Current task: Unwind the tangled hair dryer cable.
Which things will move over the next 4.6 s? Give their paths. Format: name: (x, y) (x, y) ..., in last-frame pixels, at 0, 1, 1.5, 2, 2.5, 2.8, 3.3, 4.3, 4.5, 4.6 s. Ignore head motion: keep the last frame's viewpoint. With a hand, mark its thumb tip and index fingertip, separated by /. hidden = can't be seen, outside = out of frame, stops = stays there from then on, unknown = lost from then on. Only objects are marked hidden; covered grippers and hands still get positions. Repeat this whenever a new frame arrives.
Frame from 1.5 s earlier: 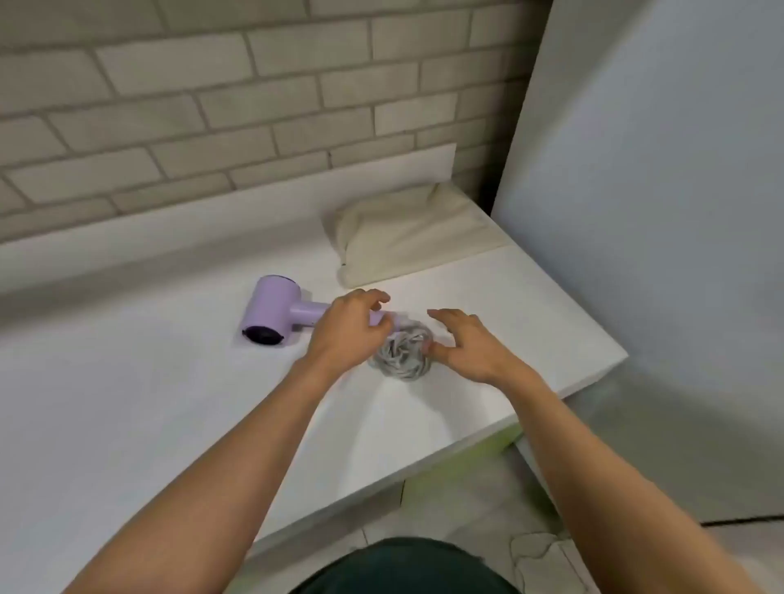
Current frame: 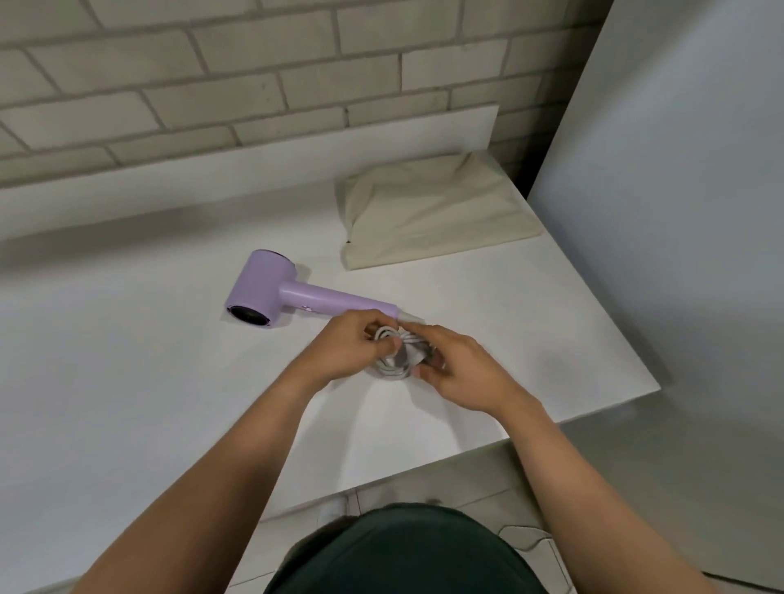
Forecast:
grey hair dryer cable: (399, 352) (396, 354) (389, 353) (394, 349) (390, 345) (400, 337) (393, 335) (398, 337) (390, 341) (387, 343)
left hand: (395, 340)/(400, 332) (378, 330)/(389, 337) (375, 322)/(377, 317) (394, 329)/(398, 315) (382, 355)/(389, 321) (386, 343)/(393, 308) (387, 344)/(393, 299) (388, 350)/(401, 307) (384, 344)/(396, 316) (380, 343)/(397, 319)
right hand: (417, 369)/(404, 324) (403, 367)/(400, 333) (410, 351)/(413, 342) (404, 329)/(397, 316) (427, 362)/(417, 351) (431, 345)/(427, 340) (398, 349)/(406, 337) (392, 340)/(444, 287) (388, 344)/(408, 310) (390, 336)/(422, 288)

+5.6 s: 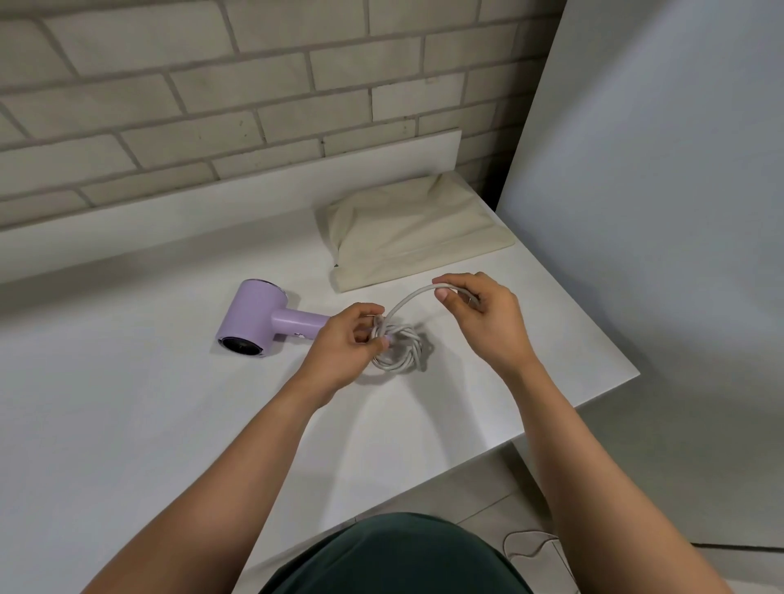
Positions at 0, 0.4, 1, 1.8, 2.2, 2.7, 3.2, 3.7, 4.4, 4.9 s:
grey hair dryer cable: (401, 345) (398, 342) (382, 349) (390, 337) (395, 337) (391, 342) (393, 343) (393, 340) (401, 333) (400, 323)
left hand: (392, 338)/(386, 312) (385, 330)/(388, 306) (362, 328)/(373, 327) (383, 342)/(384, 311) (373, 351)/(380, 315) (375, 346)/(383, 312) (376, 333)/(389, 307) (366, 337)/(381, 311) (378, 302)/(385, 304) (371, 293)/(375, 280)
right hand: (440, 289)/(435, 282) (450, 298)/(447, 305) (446, 326)/(434, 312) (403, 332)/(412, 305) (417, 319)/(415, 311) (410, 332)/(409, 324) (399, 330)/(401, 297) (399, 324)/(394, 302) (413, 318)/(411, 305) (410, 313)/(409, 297)

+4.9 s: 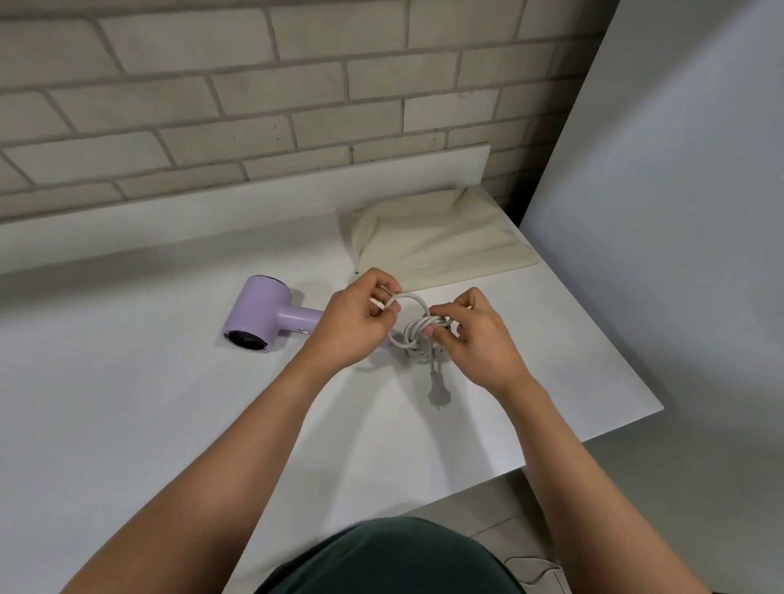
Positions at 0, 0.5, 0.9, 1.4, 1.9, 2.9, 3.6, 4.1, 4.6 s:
purple hair dryer: (274, 316) (274, 316) (274, 316) (274, 316) (274, 316) (280, 314) (276, 307) (256, 307) (247, 303)
grey hair dryer cable: (419, 337) (422, 330) (420, 336) (422, 320) (419, 326) (429, 311) (434, 284) (434, 279) (424, 272)
left hand: (393, 305)/(398, 292) (406, 269)/(406, 278) (378, 277)/(385, 272) (416, 281)/(413, 286) (390, 260)/(392, 263) (352, 346)/(367, 353) (369, 352)/(373, 338) (401, 275)/(422, 253) (402, 261)/(410, 259)
right hand: (429, 327)/(429, 311) (430, 326)/(427, 313) (422, 326)/(420, 314) (426, 311)/(424, 299) (422, 327)/(421, 298) (442, 300)/(439, 291) (456, 282)/(456, 270) (450, 279)/(450, 265) (439, 278)/(442, 270)

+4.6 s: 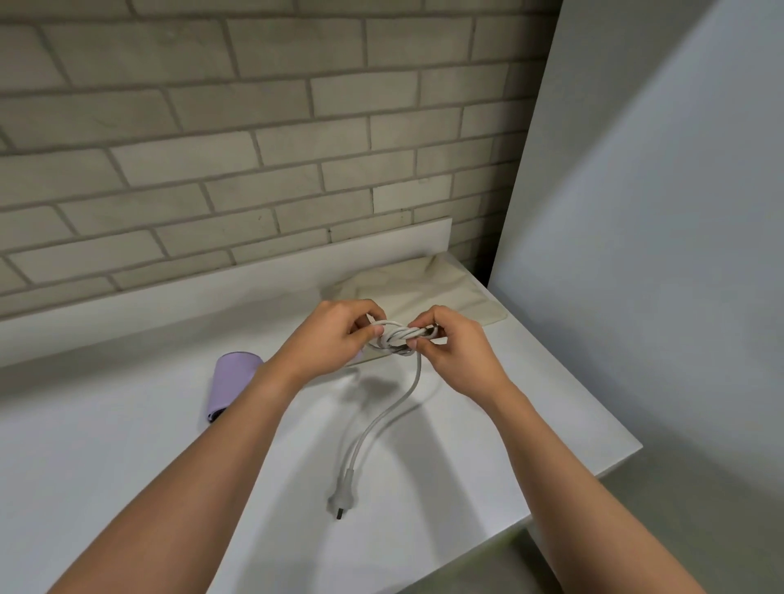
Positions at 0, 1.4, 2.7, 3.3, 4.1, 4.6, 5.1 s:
purple hair dryer: (235, 380) (302, 356) (272, 363) (275, 359) (282, 363) (277, 369) (276, 375)
grey hair dryer cable: (399, 336) (392, 304) (381, 280) (381, 273) (381, 285) (384, 295) (392, 297)
left hand: (378, 327)/(386, 325) (388, 277)/(400, 266) (339, 231)/(345, 214) (351, 214)/(346, 214) (343, 222)/(350, 227) (370, 266)/(376, 262) (326, 267)/(339, 272)
right hand: (413, 340)/(415, 332) (401, 290)/(394, 282) (384, 264)/(380, 255) (383, 257)/(377, 245) (386, 268)/(379, 263) (392, 279)/(380, 270) (398, 282)/(385, 273)

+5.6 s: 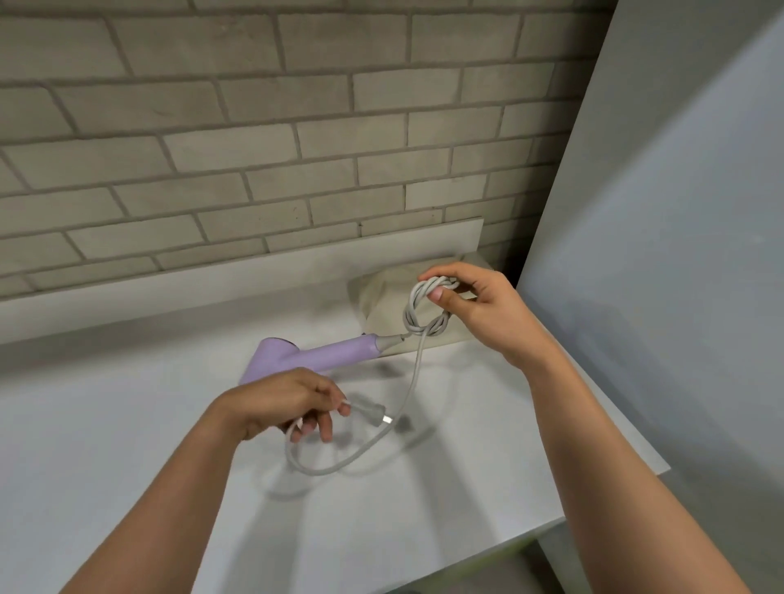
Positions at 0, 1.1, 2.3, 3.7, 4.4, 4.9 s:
purple hair dryer: (292, 363) (275, 369) (275, 368) (275, 373) (260, 368) (262, 369)
grey hair dryer cable: (426, 309) (418, 340) (401, 339) (402, 340) (370, 330) (381, 327)
left hand: (335, 401)/(341, 416) (412, 348)/(409, 310) (383, 328)/(402, 300) (414, 379)/(409, 359) (393, 362)/(383, 355) (398, 358)/(379, 349)
right hand: (434, 292)/(422, 281) (411, 335)/(414, 293) (419, 353)/(417, 350) (449, 291)/(442, 291) (429, 342)/(415, 338) (413, 342)/(415, 344)

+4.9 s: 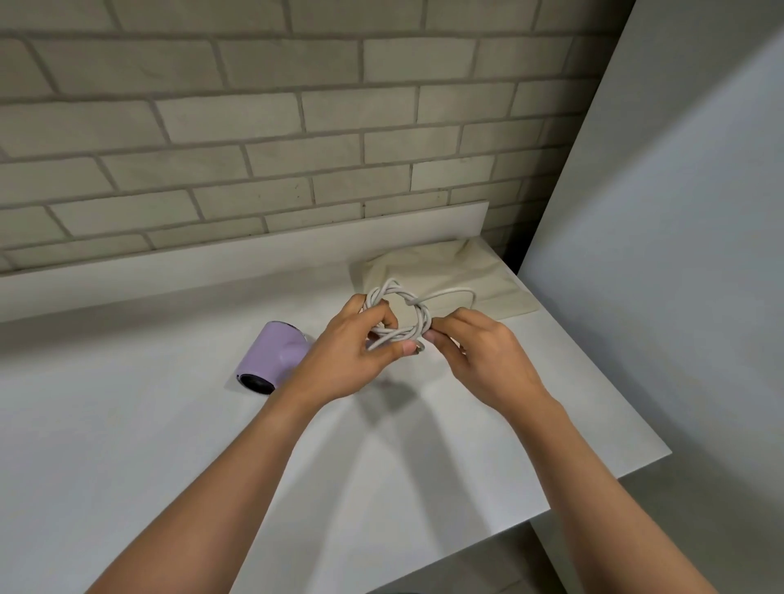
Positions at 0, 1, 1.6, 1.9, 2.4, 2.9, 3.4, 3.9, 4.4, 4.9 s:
purple hair dryer: (274, 356) (282, 358) (282, 356) (279, 353) (265, 352) (252, 354) (247, 357) (256, 355) (260, 352) (246, 351)
grey hair dryer cable: (398, 314) (414, 318) (407, 321) (402, 318) (387, 321) (374, 332) (379, 340) (388, 336) (387, 338) (366, 329)
left hand: (417, 346)/(395, 337) (428, 342)/(402, 340) (419, 349)/(395, 339) (409, 338)/(392, 335) (402, 346)/(376, 344) (375, 340)/(362, 355) (375, 328)/(373, 345) (384, 321)/(371, 348) (376, 306)/(362, 300) (356, 301)/(361, 306)
right hand: (431, 329)/(431, 331) (464, 338)/(442, 305) (481, 322)/(478, 320) (462, 342)/(450, 308) (435, 327)/(431, 335) (437, 362)/(432, 369) (394, 360)/(370, 349) (411, 345)/(403, 351) (434, 360)/(425, 369) (435, 437)/(441, 416)

